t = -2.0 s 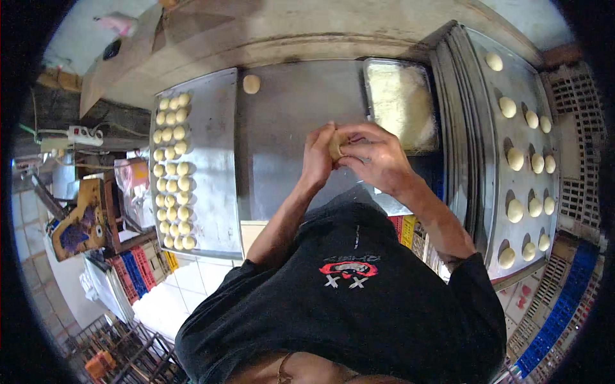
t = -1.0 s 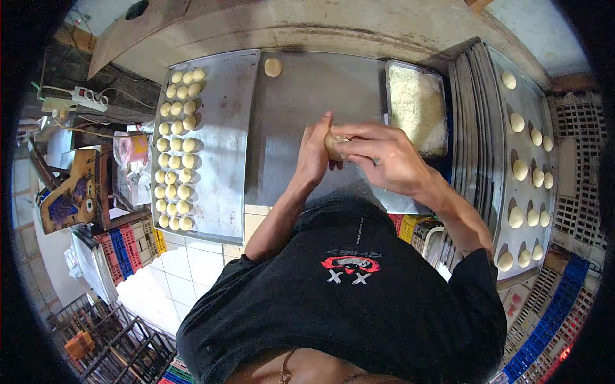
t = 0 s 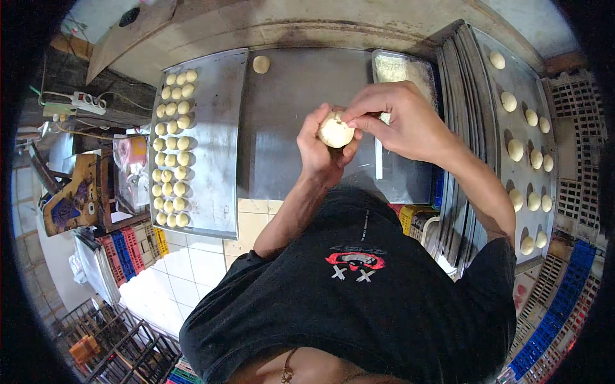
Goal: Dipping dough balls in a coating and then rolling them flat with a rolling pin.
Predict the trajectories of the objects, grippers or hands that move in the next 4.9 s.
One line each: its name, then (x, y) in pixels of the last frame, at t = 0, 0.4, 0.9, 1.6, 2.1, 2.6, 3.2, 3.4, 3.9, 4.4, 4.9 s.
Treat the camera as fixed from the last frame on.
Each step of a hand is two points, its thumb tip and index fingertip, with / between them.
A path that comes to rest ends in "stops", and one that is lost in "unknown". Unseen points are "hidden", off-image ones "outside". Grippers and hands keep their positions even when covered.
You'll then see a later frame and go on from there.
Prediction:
dough ball: (336, 131) (339, 125) (339, 116) (354, 122) (381, 151) (448, 112) (526, 81) (517, 80) (525, 91) (520, 82) (520, 82)
dough ball: (260, 64) (260, 64) (260, 64) (260, 64) (260, 64) (260, 64) (260, 64) (260, 64) (260, 64) (252, 59) (281, 119)
left hand: (314, 102)/(349, 114) (320, 102)/(351, 116) (318, 102)/(345, 108) (342, 94)/(370, 114) (387, 123)/(394, 146) (429, 85)/(447, 102) (399, 109)/(398, 109) (342, 119)/(340, 112) (262, 94)/(251, 83) (252, 63)/(245, 59) (264, 122)/(280, 105)
right hand: (358, 124)/(350, 116) (354, 142)/(348, 133) (357, 130)/(357, 121) (412, 224)/(410, 217) (405, 202)/(409, 193) (461, 105)/(453, 103) (516, 82)/(524, 80) (512, 80)/(518, 76) (521, 77)/(524, 76) (422, 47)/(425, 40) (406, 106)/(408, 98)

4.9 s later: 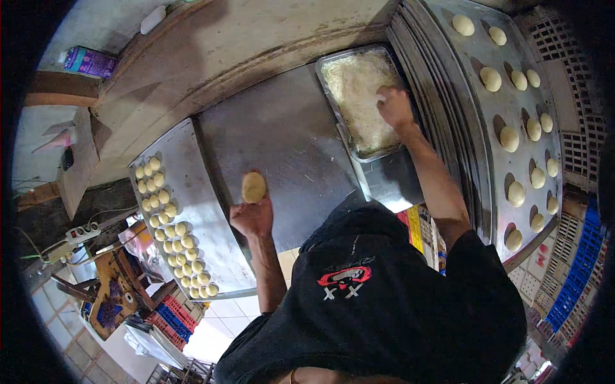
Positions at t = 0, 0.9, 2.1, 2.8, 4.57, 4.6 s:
dough ball: (254, 187) (374, 107) (385, 94) (395, 102) (339, 203) (336, 206)
left hand: (239, 201)/(247, 171) (370, 95)/(371, 95) (381, 102)/(381, 89) (388, 110)/(389, 87) (317, 173)/(343, 167) (320, 170)/(343, 168)
right hand: (377, 107)/(377, 96) (380, 113)/(381, 97) (385, 103)/(388, 93) (397, 105)/(399, 95) (353, 202)/(354, 195) (351, 209)/(349, 202)

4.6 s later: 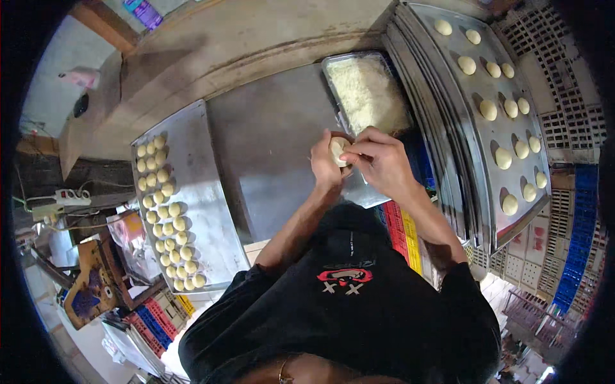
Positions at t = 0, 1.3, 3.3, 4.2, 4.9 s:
dough ball: (339, 151) (391, 150) (486, 37) (486, 37) hidden
white rolling pin: (343, 126) (343, 126) (343, 126) (378, 173) (391, 163)
left hand: (322, 131)/(342, 132) (378, 112)/(412, 142) (318, 175)/(303, 162) (346, 153)/(344, 128) (376, 178)/(365, 151)
right hand: (352, 157)/(351, 149) (413, 139)/(404, 133) outside (388, 216)/(397, 204) (389, 205)/(398, 196)

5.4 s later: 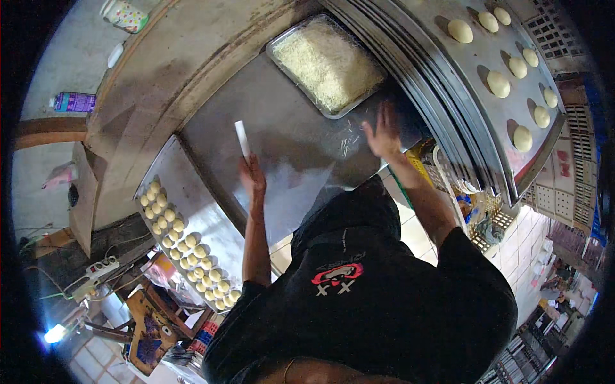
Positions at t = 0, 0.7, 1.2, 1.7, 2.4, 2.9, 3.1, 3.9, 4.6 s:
pinch of grated cheese: (348, 144) (348, 144) (348, 152) (346, 156) (348, 165) (397, 120) (498, 32) hidden hidden
left hand: (252, 156)/(251, 154) (308, 148)/(292, 127) (328, 156)/(316, 134) (316, 166)/(303, 146) (314, 166)/(306, 149) (313, 166)/(304, 149) (312, 169)/(304, 153) (307, 173)/(298, 156) (336, 160)/(323, 135)
right hand: (363, 124)/(381, 104) (342, 158)/(360, 133) (347, 142)/(349, 123) (346, 175)/(371, 147) (352, 175)/(345, 169) (405, 123)/(398, 114) (505, 39)/(498, 27) outside (499, 74)/(500, 68)

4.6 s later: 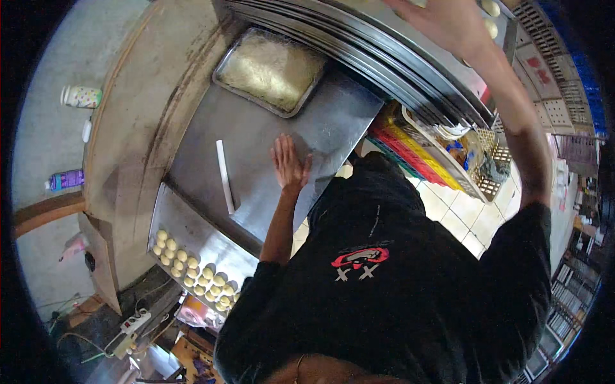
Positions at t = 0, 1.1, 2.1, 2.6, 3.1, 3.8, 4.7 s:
dough ball: outside outside outside outside outside (535, 251) (502, 317)
dough ball: hidden hidden outside outside hidden (548, 291) (507, 336)
metal baking tray with spaced dough balls: (461, 43) (461, 43) outside outside (525, 155) (497, 304) (483, 335)
left hand: (310, 155)/(288, 137) (289, 155)/(293, 148) (317, 7)/outside outside (388, 119)/(386, 117) (491, 261)/(487, 263) (501, 312)/(497, 315)
right hand: outside (512, 160)/(511, 155) (498, 77)/(499, 74) (539, 79)/(543, 81) (505, 280)/(508, 270) (422, 363)/(418, 359) (440, 364)/(438, 357)

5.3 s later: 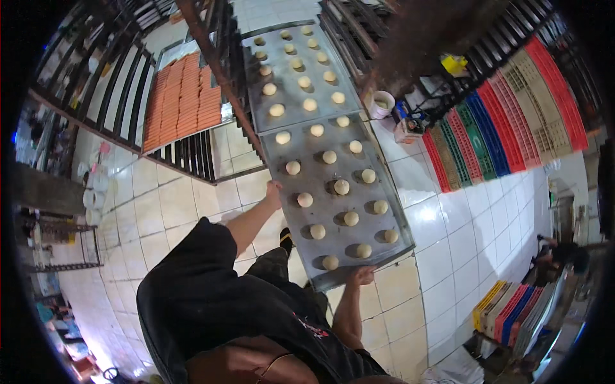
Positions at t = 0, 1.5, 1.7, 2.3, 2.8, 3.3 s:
left hand: (274, 182)/(276, 187) (279, 373)/(257, 362) (310, 351)/(301, 363) outside outside/(401, 382) outside
right hand: (371, 263)/(363, 267) (276, 302)/(263, 305) (300, 359)/(318, 360) outside outside outside

